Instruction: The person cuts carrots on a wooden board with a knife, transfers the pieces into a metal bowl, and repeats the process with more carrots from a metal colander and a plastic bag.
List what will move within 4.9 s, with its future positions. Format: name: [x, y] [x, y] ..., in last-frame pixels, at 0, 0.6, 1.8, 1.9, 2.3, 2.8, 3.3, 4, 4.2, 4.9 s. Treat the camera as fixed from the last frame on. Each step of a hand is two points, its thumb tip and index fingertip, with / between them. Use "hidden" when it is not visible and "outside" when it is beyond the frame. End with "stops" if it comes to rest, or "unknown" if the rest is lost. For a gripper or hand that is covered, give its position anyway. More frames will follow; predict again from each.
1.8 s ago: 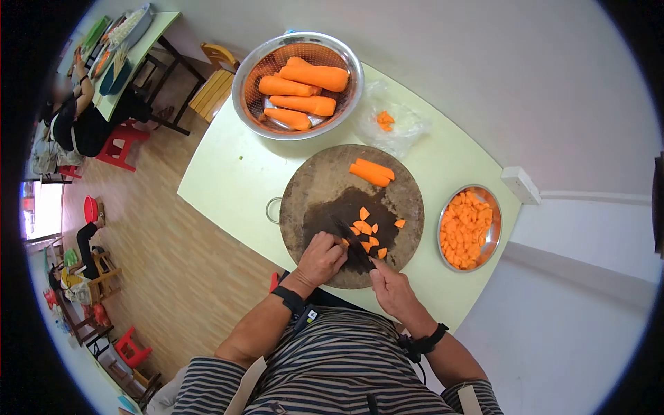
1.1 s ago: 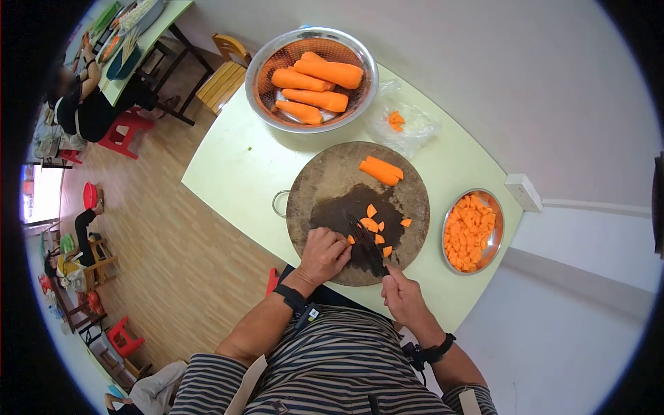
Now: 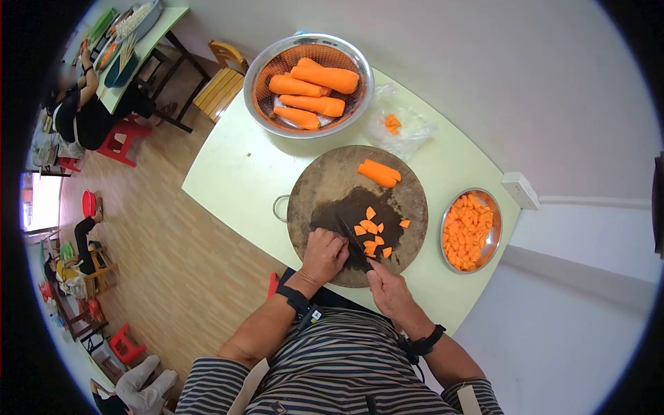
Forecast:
cleaver with patterned blade: [355, 245] [390, 235] [420, 242] [419, 239] [390, 248] [395, 255] [409, 251] [421, 249] [409, 245] [382, 251]
left hand: [344, 248]/[345, 244] [332, 219]/[333, 211] [356, 236]/[356, 223] [359, 251]/[359, 228] [359, 245]/[357, 222] [358, 204]/[378, 214] [362, 220]/[374, 224] [371, 261]/[364, 217] [382, 257]/[375, 214] [384, 254]/[382, 219]
right hand: [370, 273]/[368, 261] [407, 266]/[394, 262] [430, 271]/[418, 272] [430, 267]/[418, 269] [404, 280]/[409, 264] [422, 272]/[410, 278] [427, 271]/[419, 277] [434, 270]/[425, 274] [423, 266]/[415, 270] [385, 269]/[378, 272]

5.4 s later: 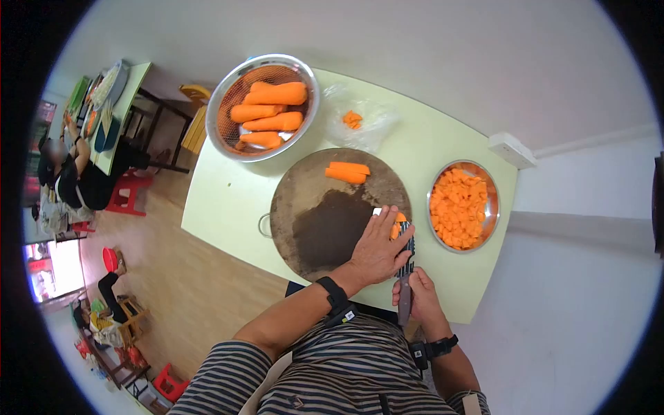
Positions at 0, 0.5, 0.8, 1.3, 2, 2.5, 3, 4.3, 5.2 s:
cleaver with patterned blade: [406, 251] [471, 259] [491, 250] [480, 248] [448, 246] [437, 249] [418, 241] [372, 246] [372, 246]
bunch of chopped carrot pieces: [398, 226] [475, 223] hidden hidden hidden hidden hidden hidden hidden
long carrot strip: [345, 176] [345, 176] [345, 176] [345, 176] [350, 184] [350, 213] [349, 231] stops
left hand: [406, 254]/[412, 226] [476, 242]/[486, 222] [487, 204]/[484, 187] [408, 187]/[406, 179] [340, 202]/[334, 190] [336, 228]/[344, 204] [347, 245]/[340, 236] [350, 245]/[355, 235] [352, 247]/[353, 238]
right hand: [411, 271]/[403, 277] [476, 272]/[466, 277] [493, 275]/[484, 279] [484, 273]/[476, 278] [454, 270]/[448, 274] [443, 272]/[435, 275] [426, 267]/[419, 270] [391, 282]/[391, 266] [393, 281]/[394, 266]

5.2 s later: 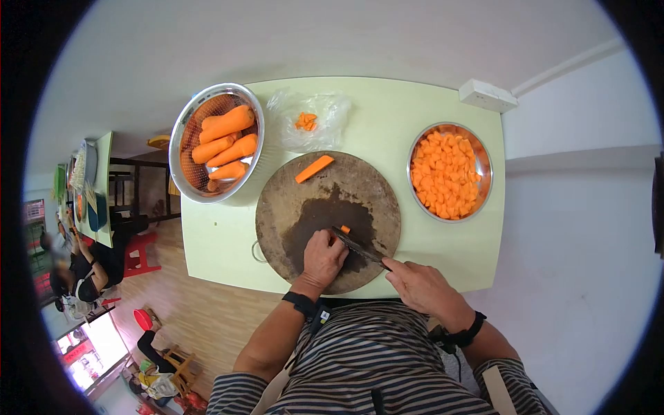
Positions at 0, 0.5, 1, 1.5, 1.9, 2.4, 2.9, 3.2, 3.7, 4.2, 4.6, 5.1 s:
cleaver with patterned blade: [359, 248] [359, 239] [360, 251] [352, 239] [354, 249] [350, 246] [351, 238] [350, 251] [344, 245] [344, 250] [345, 250] [337, 230]
right hand: [389, 278]/[388, 261] [384, 263]/[380, 248] [389, 281]/[387, 263] [376, 264]/[375, 249] [383, 279]/[381, 261] [377, 273]/[376, 258] [377, 262]/[374, 246] [380, 279]/[377, 263] [371, 271]/[370, 254] [375, 275]/[371, 258] [375, 275]/[373, 260] [360, 256]/[358, 241]

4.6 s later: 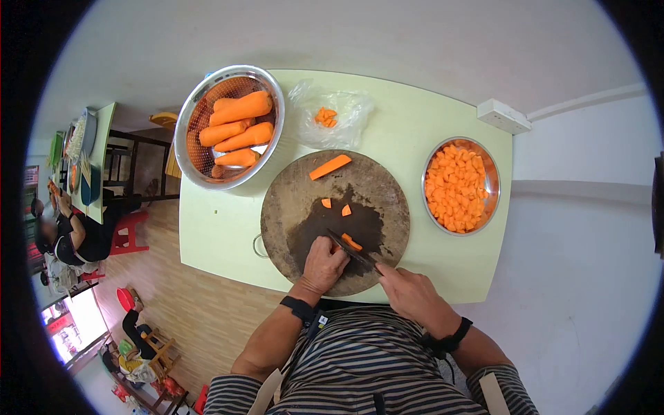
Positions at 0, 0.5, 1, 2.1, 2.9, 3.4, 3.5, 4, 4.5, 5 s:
cleaver with patterned blade: [355, 253] [350, 233] [354, 257] [346, 256] [345, 257] [339, 240] [343, 247] [334, 250] [340, 255] [324, 238]
long carrot strip: hidden [342, 243] hidden hidden hidden [335, 248] stops
right hand: [383, 282]/[382, 266] [371, 261]/[370, 245] [386, 287]/[383, 271] [373, 284]/[372, 267] [375, 288]/[372, 272] [362, 267]/[361, 250] [366, 274]/[365, 257] [360, 282]/[359, 264] [365, 282]/[362, 265] [350, 268]/[348, 251]

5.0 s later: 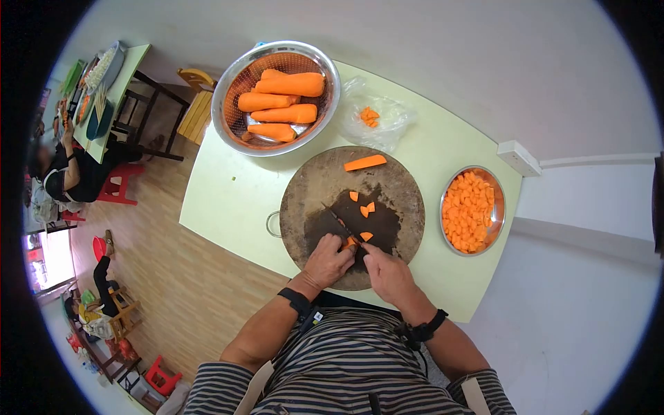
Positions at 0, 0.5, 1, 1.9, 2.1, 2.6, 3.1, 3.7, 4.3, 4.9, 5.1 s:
cleaver with patterned blade: [347, 228] [362, 254] [347, 226] [356, 244] [353, 234] [362, 233] [346, 229] [354, 226] [375, 212] [358, 232] [353, 239]
left hand: [351, 259]/[352, 250] [350, 259]/[350, 251] [351, 257]/[351, 250] [346, 250]/[350, 240] [345, 250]/[350, 240] [347, 249]/[348, 242] [339, 251]/[347, 243] stops
right hand: [367, 262]/[366, 245] [379, 283]/[378, 267] [368, 257]/[366, 246] [373, 274]/[372, 257] [368, 267]/[367, 251] [379, 261]/[376, 249] [365, 264]/[363, 250] [376, 259]/[372, 244] [373, 251]/[374, 249] [370, 263]/[376, 253] [365, 274]/[371, 263]

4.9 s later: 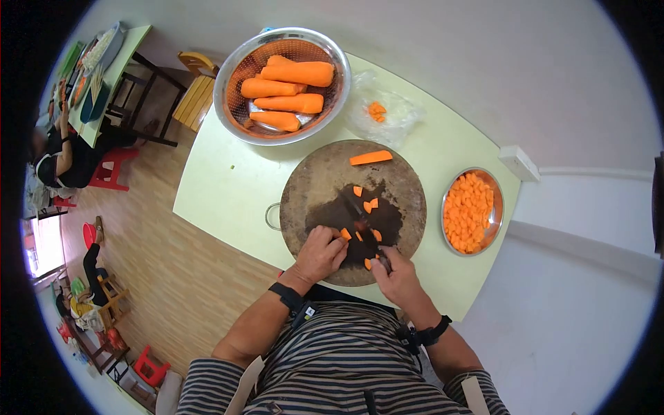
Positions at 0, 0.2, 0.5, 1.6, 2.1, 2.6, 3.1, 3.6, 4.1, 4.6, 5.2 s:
cleaver with patterned blade: [362, 228] [356, 235] [356, 234] [358, 217] [355, 227] [353, 228] [343, 217] [359, 216] [389, 216] [392, 221] [398, 224]
long carrot strip: [345, 234] [346, 234] [344, 234] [345, 235] [345, 235] [343, 234] [342, 236] [342, 230] [334, 229] [338, 230] [303, 197]
left hand: [344, 247]/[345, 240] [343, 247]/[345, 240] [342, 248]/[347, 239] [342, 248]/[345, 240] [341, 249]/[343, 242] [339, 249]/[344, 239] [341, 249]/[343, 240] [339, 236]/[340, 225] [332, 228]/[336, 222] [340, 230]/[345, 226] [338, 241]/[346, 237]
right hand: [374, 261]/[379, 250] [368, 271]/[374, 260] [368, 269]/[373, 257] [365, 252]/[372, 252] [364, 263]/[374, 262] [362, 261]/[372, 261] [352, 250]/[362, 246] [366, 249]/[369, 246] [389, 253]/[390, 254] [394, 256]/[399, 261] [400, 258]/[405, 263]

